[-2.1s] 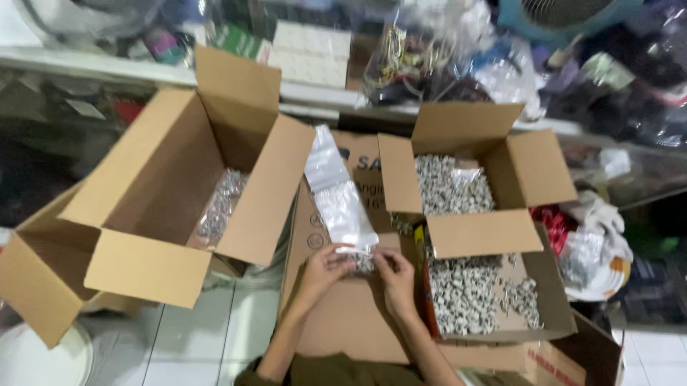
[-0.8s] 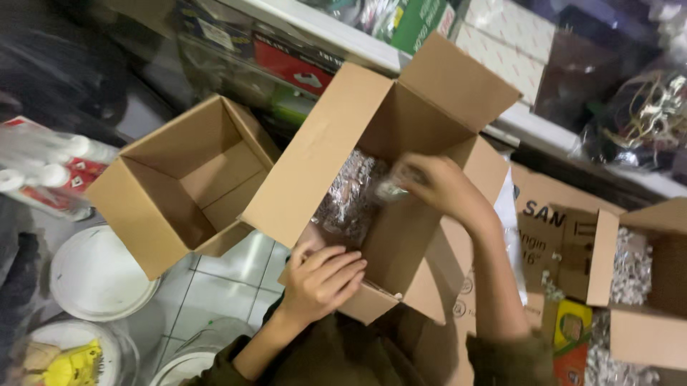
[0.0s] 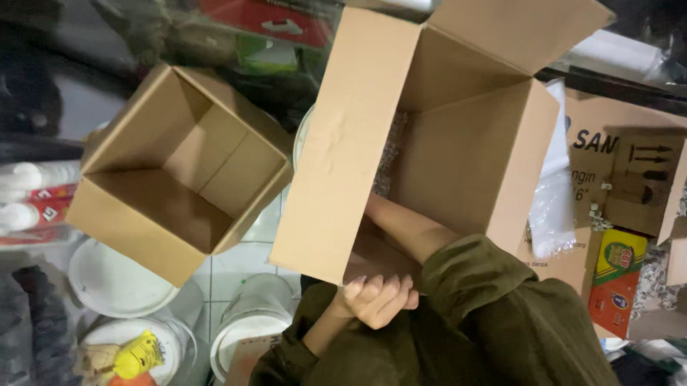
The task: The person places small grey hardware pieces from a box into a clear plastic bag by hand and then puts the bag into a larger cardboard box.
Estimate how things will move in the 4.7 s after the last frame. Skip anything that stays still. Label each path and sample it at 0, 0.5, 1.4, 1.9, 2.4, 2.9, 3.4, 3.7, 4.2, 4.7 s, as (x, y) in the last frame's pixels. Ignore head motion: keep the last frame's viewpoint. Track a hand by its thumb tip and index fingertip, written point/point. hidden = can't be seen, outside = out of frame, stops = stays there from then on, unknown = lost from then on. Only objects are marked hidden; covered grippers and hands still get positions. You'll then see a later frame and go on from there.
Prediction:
large open cardboard box: (429, 159) (418, 162) (416, 154) (441, 176) (441, 185) stops
small clear plastic bag: hidden hidden hidden hidden hidden (565, 225) (570, 234) (572, 243) (577, 280) (573, 276)
left hand: (410, 286)/(403, 277) (401, 284)/(394, 278) (398, 262)/(391, 269) (447, 313)/(442, 297) (563, 291)/(573, 273) (555, 259)/(564, 240) (568, 269)/(569, 247) (552, 259)/(558, 253) (558, 270)/(555, 265) (555, 268)/(542, 261)
right hand: (326, 210)/(321, 197) (328, 202)/(317, 182) (625, 178)/(628, 157) (538, 247)/(563, 220) (560, 270)/(570, 260) (552, 260)/(558, 240) (573, 251)/(575, 244) (564, 264)/(590, 248) (593, 297)/(561, 268) (566, 274)/(563, 274)

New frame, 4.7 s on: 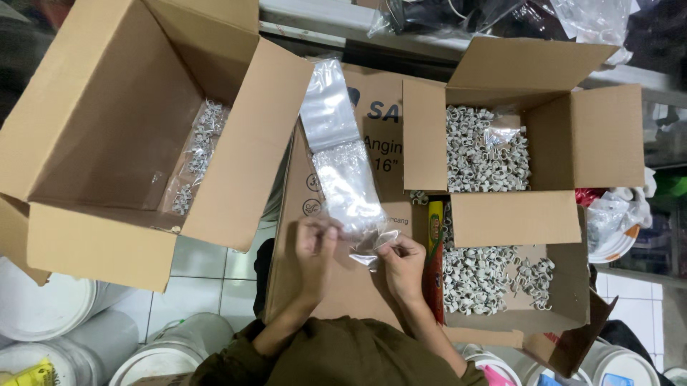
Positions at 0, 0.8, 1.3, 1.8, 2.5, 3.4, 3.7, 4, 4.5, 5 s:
small clear plastic bag: (369, 244) (363, 259) (370, 254) (371, 257) (353, 245) stops
grey cable clip: hidden hidden hidden hidden hidden (395, 224) (390, 236) (384, 247) (388, 253) hidden
left hand: (332, 229)/(329, 225) (368, 270)/(359, 231) (373, 266)/(362, 230) (370, 267)/(371, 231) (364, 255)/(348, 223) (364, 253)/(353, 227) (362, 252)/(353, 227) (362, 252)/(354, 227) (361, 259)/(353, 227) (359, 260)/(353, 226)
right hand: (380, 248)/(382, 250) (400, 261)/(410, 256) (390, 257)/(397, 250) (371, 273)/(369, 244) (375, 226)/(404, 195) (391, 232)/(405, 213) (390, 250)/(399, 230) (385, 253)/(388, 242) (392, 259)/(395, 247) (394, 235)/(402, 215)

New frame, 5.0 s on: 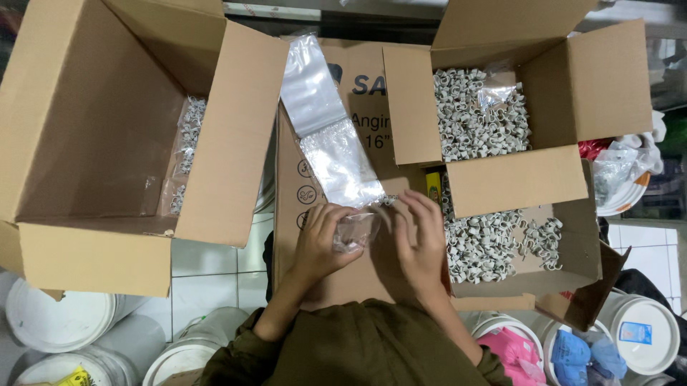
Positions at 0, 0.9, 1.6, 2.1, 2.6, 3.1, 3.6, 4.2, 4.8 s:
grey cable clip: (389, 200) (393, 232) hidden hidden hidden hidden hidden hidden hidden
grey cable clip: hidden hidden hidden hidden (387, 203) (367, 230) hidden hidden hidden
right hand: (394, 215)/(400, 195) (392, 242)/(406, 232) (381, 211)/(387, 188) (390, 190)/(391, 165) (391, 211)/(393, 197) (382, 239)/(371, 223) (380, 175)/(385, 153) (377, 181)/(372, 164) (390, 217)/(390, 202)

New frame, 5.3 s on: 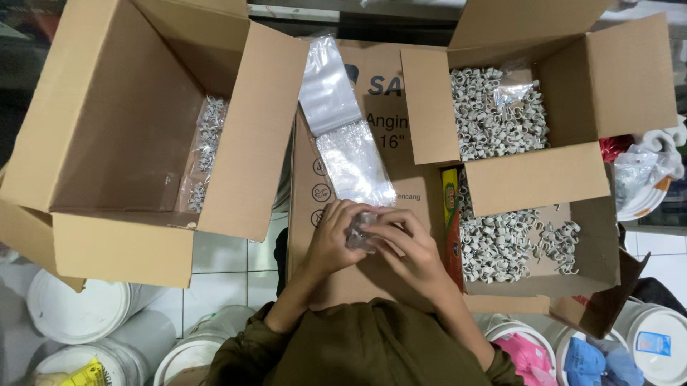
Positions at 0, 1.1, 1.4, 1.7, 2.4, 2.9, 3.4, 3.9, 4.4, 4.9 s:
handful of grey cable clips: hidden (481, 116) (498, 97) (512, 90) (516, 89) (489, 183) (418, 199) (410, 169) (415, 179) (415, 179)
left hand: (375, 248)/(367, 209) (370, 235)/(367, 202) (372, 233)/(369, 202) (372, 234)/(370, 202) (371, 235)/(370, 204) (370, 237)/(368, 206) (368, 232)/(363, 203) (366, 234)/(362, 204) (367, 239)/(363, 209) (367, 241)/(362, 211)
right hand: (373, 243)/(367, 224) (470, 138)/(471, 99) (490, 107)/(490, 93) (510, 64)/(513, 68) (524, 60)/(522, 63) (494, 155)/(488, 153) (433, 180)/(423, 179) (397, 172)/(417, 151) (410, 226)/(424, 204) (411, 213)/(415, 200)

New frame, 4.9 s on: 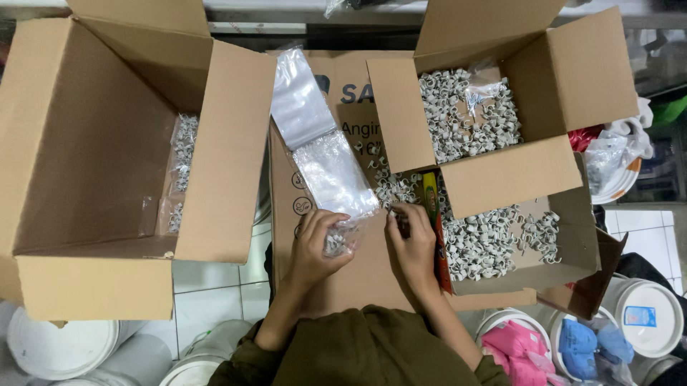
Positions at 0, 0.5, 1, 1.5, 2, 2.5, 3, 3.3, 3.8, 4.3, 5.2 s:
grey cable clip: hidden hidden hidden hidden (383, 203) (383, 201) (356, 245) hidden hidden hidden hidden
right hand: (392, 217)/(395, 204) (382, 245)/(384, 236) (388, 225)/(389, 217) (382, 211)/(387, 191) (383, 208)/(385, 194) (388, 208)/(391, 192) (367, 256)/(361, 242) (372, 239)/(374, 216) (377, 218)/(380, 206) (385, 242)/(387, 231) (396, 244)/(400, 235)

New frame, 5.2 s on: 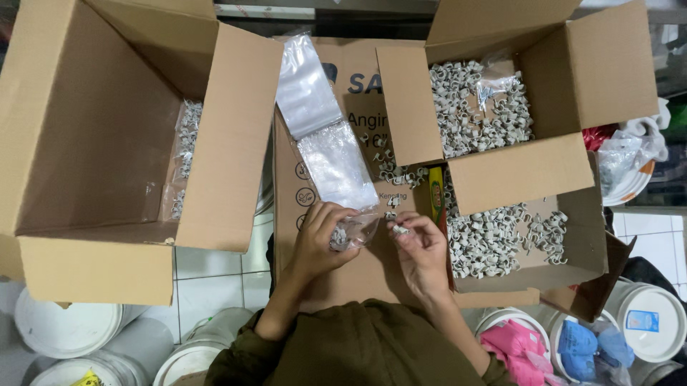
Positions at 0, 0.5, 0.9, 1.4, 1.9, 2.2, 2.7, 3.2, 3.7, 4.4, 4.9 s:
small clear plastic bag: (351, 232) (352, 231) (354, 235) (366, 232) (353, 227) (358, 229) (367, 232) (373, 241) (370, 243) (365, 235) (366, 236)
grey cable clip: (390, 216) (390, 216) (390, 216) (390, 216) (390, 216) (385, 223) (408, 229) hidden hidden hidden hidden
left hand: (356, 244)/(353, 213) (357, 244)/(352, 211) (366, 242)/(354, 214) (376, 249)/(373, 210) (365, 238)/(362, 209) (366, 235)/(363, 212) (362, 243)/(365, 215) (368, 253)/(371, 219) (364, 239)/(369, 232) (368, 241)/(369, 216) (350, 227)/(365, 215)
right hand: (402, 237)/(406, 228) (365, 245)/(381, 216) (339, 266)/(356, 206) (380, 215)/(374, 211) (393, 216)/(401, 199) (392, 225)/(392, 216) (416, 227)/(419, 222) (393, 249)/(398, 228) (379, 230)/(375, 220) (387, 230)/(388, 205) (384, 231)/(385, 225)

